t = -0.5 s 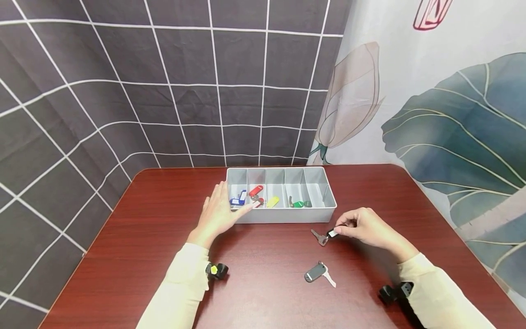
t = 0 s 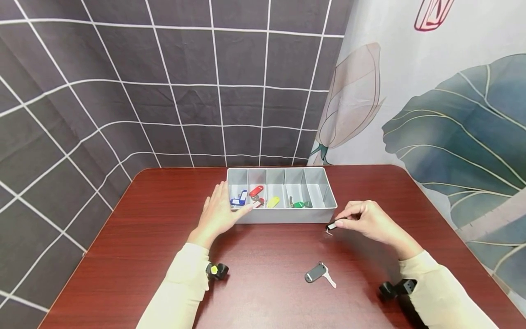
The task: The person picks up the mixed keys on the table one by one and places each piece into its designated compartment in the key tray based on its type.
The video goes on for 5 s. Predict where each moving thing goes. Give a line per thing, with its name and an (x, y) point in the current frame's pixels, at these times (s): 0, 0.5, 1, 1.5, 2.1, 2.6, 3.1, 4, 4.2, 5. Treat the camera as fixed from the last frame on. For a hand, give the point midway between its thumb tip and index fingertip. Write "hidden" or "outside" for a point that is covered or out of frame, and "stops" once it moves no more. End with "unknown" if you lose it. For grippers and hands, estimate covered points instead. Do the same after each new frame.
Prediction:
key with black tag and white label: (330, 228) (331, 218) (330, 210) (332, 192) (324, 184) (321, 186) (316, 190) (318, 198) stops
right hand: (340, 224) (341, 213) (343, 202) (346, 184) (337, 177) (331, 179) (324, 183) (324, 182) (325, 182) (339, 198)

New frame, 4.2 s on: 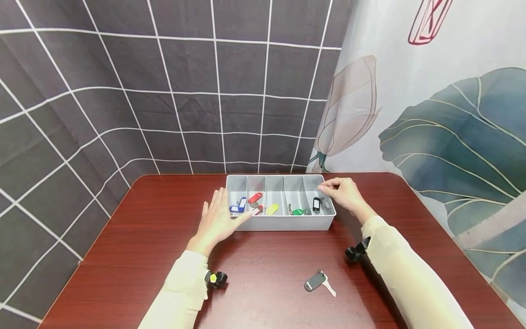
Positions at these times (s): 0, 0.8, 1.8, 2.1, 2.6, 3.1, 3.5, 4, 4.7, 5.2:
key with large black fob: (319, 281) (319, 281) (319, 281) (319, 281) (319, 281) (319, 281) (317, 278) (313, 265) (313, 246) (318, 227)
right hand: (324, 188) (338, 205) (326, 250) (322, 263) (320, 276) (321, 281) (323, 281) (321, 269) (322, 249) (326, 231)

